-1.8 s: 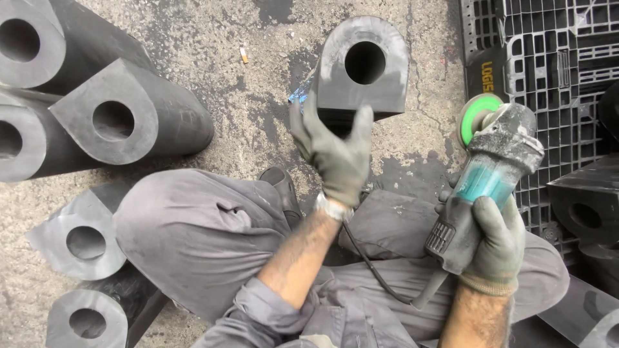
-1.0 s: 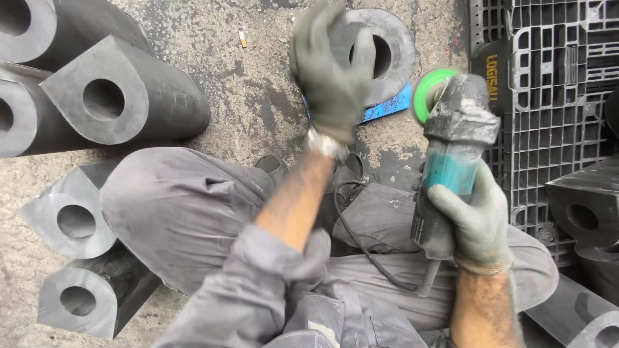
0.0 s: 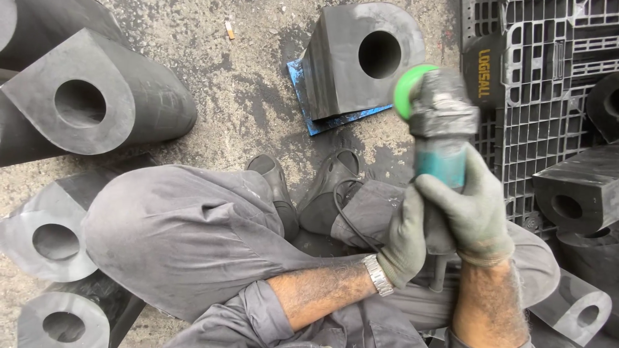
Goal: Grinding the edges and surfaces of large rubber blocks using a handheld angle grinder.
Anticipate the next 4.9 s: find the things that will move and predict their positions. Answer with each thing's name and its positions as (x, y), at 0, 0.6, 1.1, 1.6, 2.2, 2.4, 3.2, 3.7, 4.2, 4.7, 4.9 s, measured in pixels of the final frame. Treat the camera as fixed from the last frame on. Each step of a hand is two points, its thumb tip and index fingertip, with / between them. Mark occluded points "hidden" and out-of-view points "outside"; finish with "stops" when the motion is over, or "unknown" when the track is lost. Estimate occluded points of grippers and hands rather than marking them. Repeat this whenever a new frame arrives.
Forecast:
teal angle grinder with green disc: (440, 155) (428, 158) (403, 155) (401, 147) (445, 139) (419, 141) (423, 135) (449, 134) (459, 144) (434, 156) (441, 152)
left hand: (406, 194)/(428, 183) (399, 198)/(426, 188) (386, 197)/(418, 185) (385, 196)/(412, 180) (415, 177)/(439, 173) (395, 181)/(420, 170) (392, 175)/(417, 164) (411, 168)/(438, 164) (421, 179)/(446, 173) (414, 195)/(437, 183) (412, 196)/(436, 184)
right hand: (421, 177)/(433, 147) (410, 183)/(423, 153) (390, 187)/(403, 140) (387, 180)/(400, 136) (427, 158)/(441, 133) (405, 164)/(421, 128) (406, 157)/(420, 124) (431, 153)/(442, 130) (440, 164)/(452, 142) (417, 186)/(434, 142) (424, 181)/(438, 147)

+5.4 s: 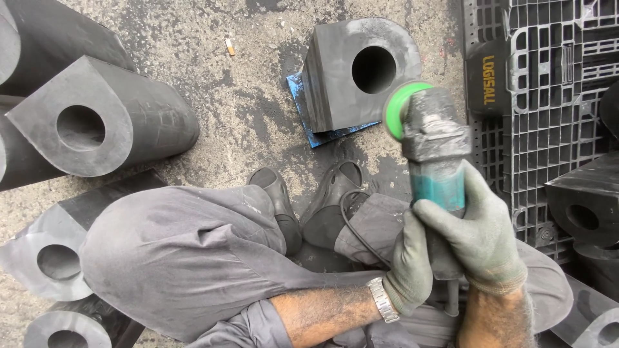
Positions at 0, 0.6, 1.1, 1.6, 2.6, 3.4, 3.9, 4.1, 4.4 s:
teal angle grinder with green disc: (436, 176) (444, 178) (453, 160) (493, 158) (438, 200) (415, 195) (435, 198) (408, 188) (428, 196)
dark D-shaped rubber block with hole: (360, 77) (360, 77) (360, 77) (360, 77) (359, 87) (365, 90) (369, 92) (366, 87) (365, 94)
blue square base plate: (320, 138) (320, 138) (320, 138) (320, 138) (342, 148) (319, 157) stops
left hand: (409, 215)/(432, 204) (408, 213)/(435, 202) (414, 195)/(444, 187) (438, 184)/(409, 153) (356, 34)/(349, 12) (363, 36)/(360, 28) (368, 39)/(361, 18) (366, 37)/(358, 22) (362, 42)/(366, 24)
right hand: (420, 202)/(435, 165) (426, 201)/(438, 167) (434, 180)/(446, 150) (485, 172)/(481, 152) (419, 211)/(427, 188) (398, 215)/(410, 188) (417, 219)/(432, 189) (392, 210)/(403, 180) (407, 215)/(419, 183)

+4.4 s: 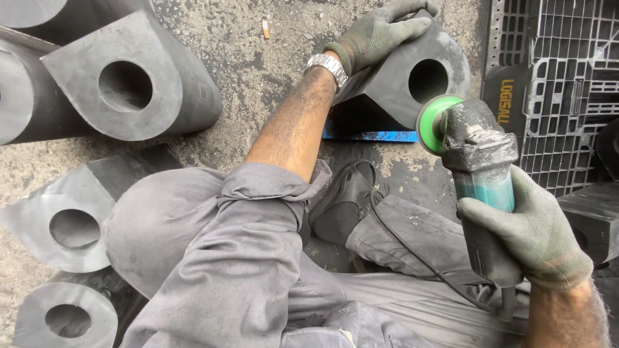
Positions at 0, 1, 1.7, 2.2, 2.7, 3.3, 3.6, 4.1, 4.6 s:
teal angle grinder with green disc: (481, 186) (467, 162) (482, 185) (466, 183) (466, 181) (485, 182) (486, 169) (509, 168) (500, 177)
left hand: (424, 25)/(427, 9) (424, 20)/(430, 4) (421, 21)/(420, 9) (420, 17)/(416, 12) (419, 16)/(417, 17) (423, 18)/(422, 8) (421, 19)/(419, 4) (424, 19)/outside (423, 18)/outside
right hand: (458, 202)/(467, 173) (446, 183)/(456, 155) (463, 204)/(470, 177) (451, 205)/(461, 178) (451, 201)/(458, 173) (461, 199)/(471, 171) (467, 189)/(474, 163) (488, 187)/(496, 163) (480, 196)/(486, 170)

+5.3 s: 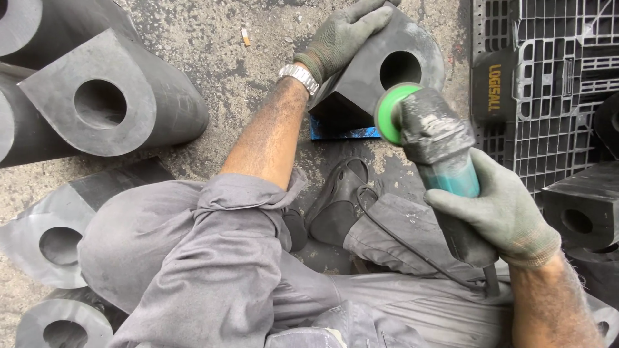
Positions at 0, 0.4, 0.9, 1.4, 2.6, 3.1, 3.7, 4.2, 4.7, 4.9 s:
teal angle grinder with green disc: (446, 172) (450, 182) (437, 178) (434, 169) (486, 160) (483, 166) (454, 179) (477, 169) (484, 151) (453, 162)
blue square base plate: (352, 132) (352, 132) (352, 132) (352, 132) (371, 139) stops
left hand: (386, 17)/(386, 1) (386, 15)/(389, 6) (383, 10)/(386, 20) (386, 13)/outside (386, 69)/(409, 2) (393, 67)/(401, 8) (403, 50)/(396, 10) (399, 51)/(391, 4) (396, 34)/(398, 12) (396, 31)/(401, 9)
right hand: (430, 195)/(439, 168) (435, 203)/(444, 172) (425, 201)/(433, 177) (418, 192)/(427, 163) (469, 180)/(475, 153) (461, 187)/(470, 160) (445, 202)/(451, 170) (458, 192)/(466, 163) (460, 174)/(469, 147) (441, 185)/(450, 150)

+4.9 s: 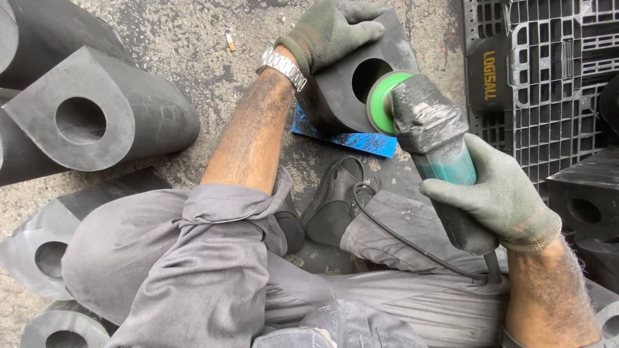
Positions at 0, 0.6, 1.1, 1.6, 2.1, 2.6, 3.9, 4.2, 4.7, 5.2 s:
teal angle grinder with green disc: (441, 159) (459, 148) (471, 149) (498, 130) (491, 135) (471, 149) (435, 174) (453, 166) (430, 168) (428, 158)
dark D-shaped rubber block with hole: (362, 81) (362, 79) (365, 79) (363, 76) (354, 75) (351, 89) (349, 88) (349, 86) (347, 89) (349, 93)
left hand: (378, 31)/(382, 8) (377, 25)/(381, 8) (377, 23)/(381, 8) (376, 22)/(371, 14) (384, 46)/(377, 1) (411, 4)/(392, 31) outside/(382, 22) outside/(379, 22) outside/(380, 21) outside/(381, 23)
right hand: (429, 184)/(439, 147) (441, 174)/(449, 146) (449, 171)/(456, 142) (477, 151)/(483, 128) (472, 157)/(480, 133) (452, 173)/(461, 140) (423, 202)/(431, 154) (433, 197)/(443, 161) (417, 196)/(427, 152) (419, 183)/(426, 138)

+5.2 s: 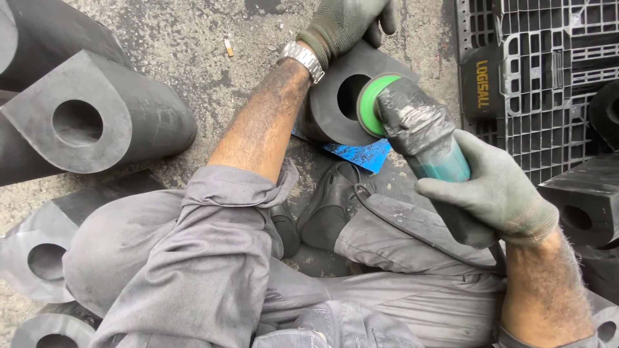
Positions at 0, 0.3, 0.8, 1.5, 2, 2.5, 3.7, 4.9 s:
teal angle grinder with green disc: (432, 159) (440, 155) (421, 166) (463, 159) (436, 176) (501, 122) (472, 141) (448, 160)
dark D-shaped rubber block with hole: (353, 97) (353, 95) (349, 97) (356, 97) (357, 93) (360, 85) (354, 79) (352, 81)
left hand: outside/(385, 30) outside/(386, 28) outside/(385, 28) outside/(385, 31) outside/(372, 10) (364, 68)/(323, 20) (354, 70)/(361, 4) (352, 69)/(359, 4)
right hand: (423, 183)/(430, 140) (425, 183)/(434, 139) (414, 191)/(421, 149) (442, 186)/(449, 151) (421, 201)/(424, 158) (478, 145)/(487, 124) (450, 155)/(462, 134) (430, 181)/(442, 151)

